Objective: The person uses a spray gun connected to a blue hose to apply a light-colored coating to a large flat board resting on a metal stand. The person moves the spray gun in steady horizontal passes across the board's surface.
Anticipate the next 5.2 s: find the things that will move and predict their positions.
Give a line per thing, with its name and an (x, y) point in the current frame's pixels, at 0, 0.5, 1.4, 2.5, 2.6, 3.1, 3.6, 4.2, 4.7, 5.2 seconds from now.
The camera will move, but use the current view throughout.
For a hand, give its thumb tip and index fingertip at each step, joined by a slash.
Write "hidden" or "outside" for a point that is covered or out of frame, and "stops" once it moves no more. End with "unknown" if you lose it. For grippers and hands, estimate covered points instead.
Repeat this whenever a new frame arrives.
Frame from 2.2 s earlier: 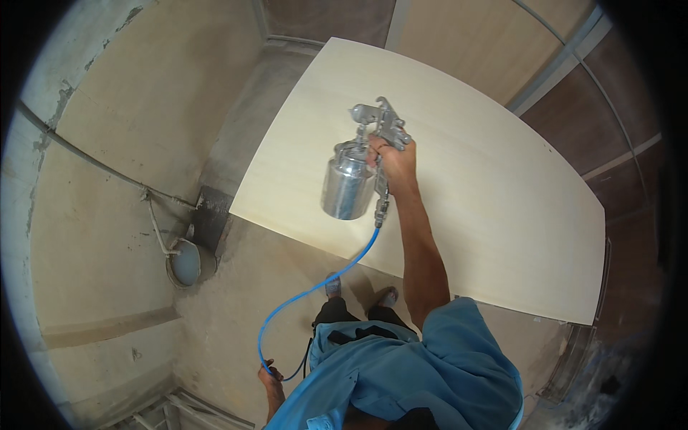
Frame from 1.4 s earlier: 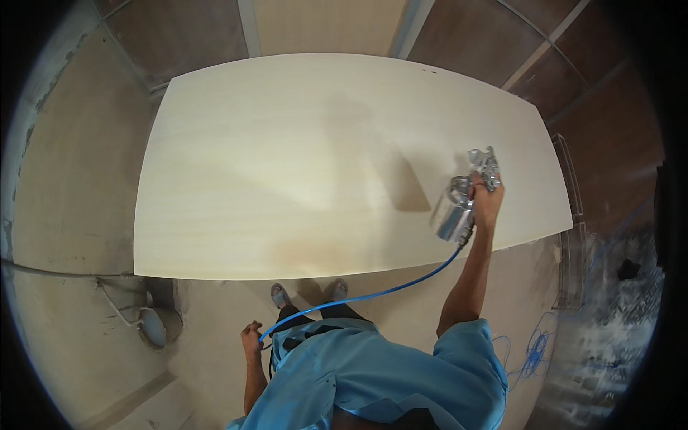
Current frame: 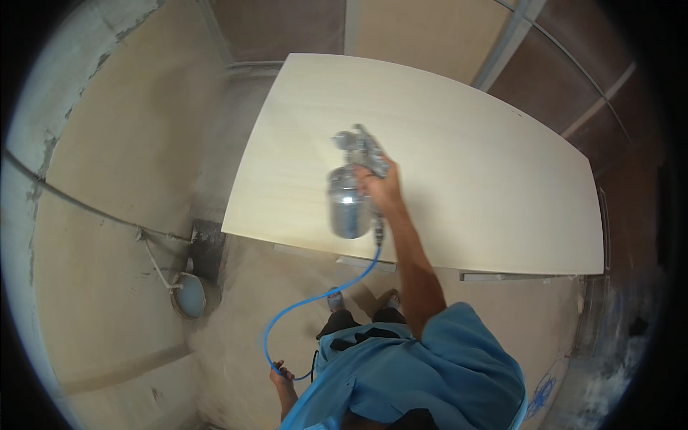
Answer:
silver spray gun with paint cup: (350, 177) (395, 243) (358, 178) (476, 211) (514, 218) (505, 241) (229, 236) (415, 236) (487, 222) (393, 221)
blue air hose: (314, 299) (319, 328) (318, 300) (384, 319) (409, 317) (380, 328) (246, 329) (343, 322) (396, 328) (330, 311)
left hand: (270, 362)/(281, 361) (214, 339)/(222, 343) (258, 368)/(268, 368) (275, 346)/(281, 350) (294, 330)/(299, 335) (271, 342)/(278, 345) (229, 389)/(239, 389) (257, 360)/(265, 362) (302, 366)/(305, 365) (265, 364)/(276, 367)
right hand: (357, 170)/(358, 148) (408, 227)/(412, 218) (369, 161)/(370, 157) (483, 193)/(489, 175) (526, 202)/(527, 192) (520, 221)/(521, 219) (229, 217)/(222, 196) (422, 216)/(423, 210) (495, 206)/(502, 191) (401, 204)/(402, 198)

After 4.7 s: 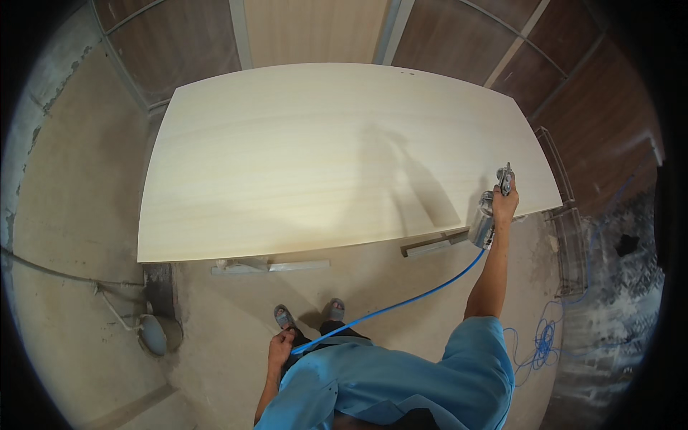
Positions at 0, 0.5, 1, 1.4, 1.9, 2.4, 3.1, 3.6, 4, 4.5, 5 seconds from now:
silver spray gun with paint cup: (489, 202) (409, 167) (274, 148) (457, 189) (539, 234) (418, 179) (296, 152) (522, 225) (518, 222) (430, 191) (447, 205)
blue air hose: (393, 307) (330, 279) (254, 282) (347, 292) (411, 312) (314, 286) (267, 292) (396, 318) (400, 313) (332, 298) (342, 301)
left hand: (290, 334)/(293, 336) (252, 325)/(263, 330) (215, 354)/(227, 353) (247, 328)/(257, 333) (298, 302)/(295, 307) (224, 324)/(234, 330) (211, 354)/(223, 355) (277, 310)/(280, 315) (287, 325)/(291, 327) (268, 365)/(278, 367) (272, 360)/(282, 362)
right hand: (497, 186)/(504, 174) (417, 152)/(418, 150) (277, 131)/(278, 119) (467, 180)/(474, 159) (553, 220)/(566, 209) (431, 164)/(432, 159) (300, 138)/(305, 111) (534, 213)/(543, 199) (530, 212)/(532, 207) (440, 179)/(440, 164) (455, 196)/(460, 162)

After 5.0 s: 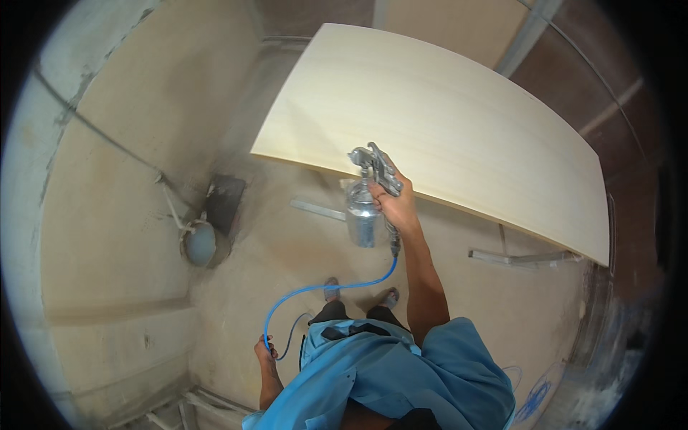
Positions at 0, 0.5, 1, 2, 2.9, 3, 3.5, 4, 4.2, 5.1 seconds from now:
silver spray gun with paint cup: (363, 193) (453, 219) (443, 211) (339, 184) (484, 260) (454, 256) (339, 233) (206, 216) (211, 215) (451, 253)
blue air hose: (323, 287) (362, 307) (351, 301) (295, 282) (374, 325) (354, 322) (310, 318) (265, 302) (271, 302) (350, 325)
left hand: (260, 336)/(269, 339) (259, 298)/(263, 305) (258, 302)/(260, 308) (241, 335)/(248, 337) (276, 298)/(278, 301) (260, 294)/(262, 300) (220, 310)/(226, 315) (221, 346)/(228, 349) (228, 347)/(234, 349) (254, 299)/(256, 306)
right hand: (368, 185)/(375, 154) (464, 209)/(480, 189) (453, 202)/(455, 200) (345, 176)/(351, 151) (497, 251)/(519, 236) (467, 245)/(472, 243) (351, 223)/(356, 222) (209, 201)/(212, 196) (212, 203)/(215, 195) (461, 243)/(481, 228)

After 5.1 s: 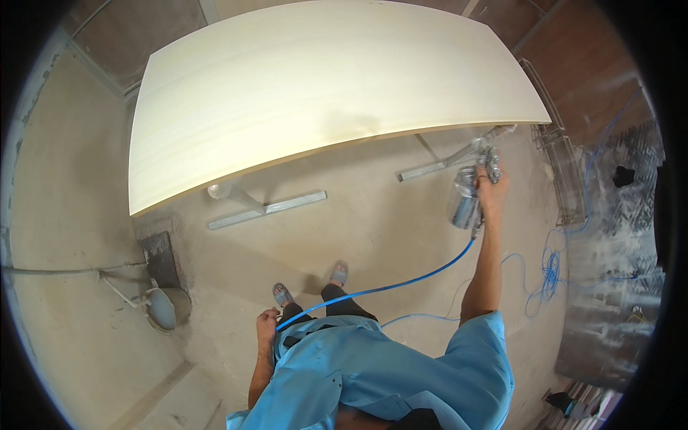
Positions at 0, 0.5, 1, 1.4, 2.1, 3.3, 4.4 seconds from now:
silver spray gun with paint cup: (470, 183) (450, 201) (376, 217) (456, 200) (347, 224) (342, 142) (354, 195)
blue air hose: (382, 289) (358, 304) (334, 322) (368, 306) (327, 320) (306, 270) (320, 290)
left hand: (274, 308)/(279, 314) (255, 316)/(260, 322) (231, 329)/(236, 335) (260, 319)/(265, 326) (239, 324)/(245, 331) (255, 333)/(263, 336) (233, 308)/(240, 311)
right hand: (479, 170)/(489, 151) (465, 189)/(465, 188) (395, 211)/(394, 193) (464, 188)/(478, 167) (366, 222)/(366, 187) (350, 130)/(360, 103) (360, 192)/(365, 160)

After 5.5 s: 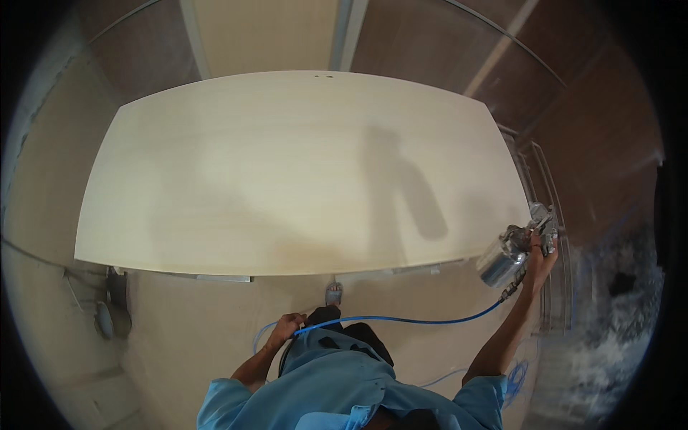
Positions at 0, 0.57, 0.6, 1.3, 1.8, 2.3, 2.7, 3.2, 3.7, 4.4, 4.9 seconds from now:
silver spray gun with paint cup: (517, 242) (476, 137) (469, 131) (404, 99) (414, 97) (541, 171) (400, 89) (378, 95) (404, 96) (465, 94) (412, 96)
blue air hose: (403, 320) (429, 271) (431, 272) (448, 269) (422, 263) (483, 289) (418, 239) (419, 262) (422, 254) (464, 253) (433, 261)
left hand: (303, 320)/(305, 324) (346, 333)/(347, 337) (350, 334)/(350, 338) (420, 370)/(420, 371) (342, 347)/(341, 347) (403, 349)/(395, 355) (389, 353)/(382, 349) (403, 373)/(401, 374) (377, 361)/(377, 363) (407, 369)/(408, 377) (392, 380)/(392, 385)
right hand: (536, 231)/(539, 223) (483, 114)/(482, 113) (475, 108)/(474, 106) (408, 65)/(406, 65) (415, 68)/(415, 68) (547, 154)/(546, 146) (405, 65)/(405, 65) (381, 69)/(382, 70) (404, 74)/(404, 73) (461, 69)/(459, 63) (412, 74)/(411, 71)

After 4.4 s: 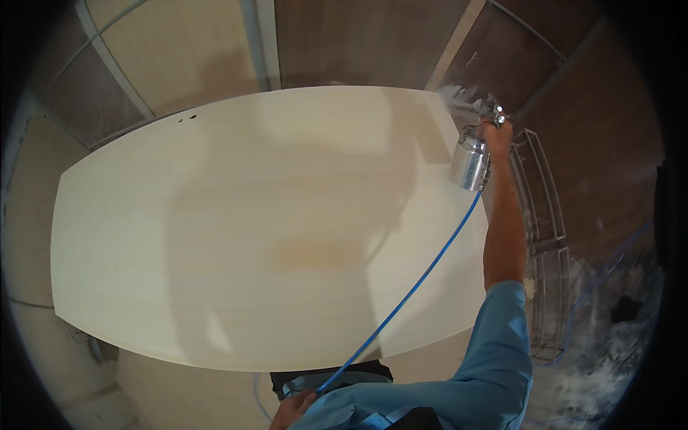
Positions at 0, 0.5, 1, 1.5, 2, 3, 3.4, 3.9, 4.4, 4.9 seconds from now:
silver spray gun with paint cup: (475, 143) (420, 122) (415, 104) (531, 227) (504, 214) (501, 258) (483, 322) (483, 330) (501, 223) (501, 233)
blue air hose: (407, 298) (374, 294) (361, 273) (430, 329) (411, 319) (405, 340) (373, 386) (376, 400) (406, 299) (422, 330)
left hand: (315, 393)/(315, 397) (299, 397)/(298, 399) (278, 361)/(280, 364) (328, 357)/(324, 361) (319, 393)/(314, 391) (286, 311)/(277, 313) (282, 250)/(275, 258) (277, 268)/(271, 275) (307, 300)/(297, 303) (363, 406)/(349, 401)
right hand: (483, 117)/(484, 110) (431, 100)/(432, 96) (426, 78)/(427, 77) (544, 212)/(545, 212) (519, 200)/(523, 192) (515, 244)/(516, 239) (501, 309)/(504, 311) (501, 318)/(503, 315) (513, 211)/(522, 203) (516, 220)/(520, 213)

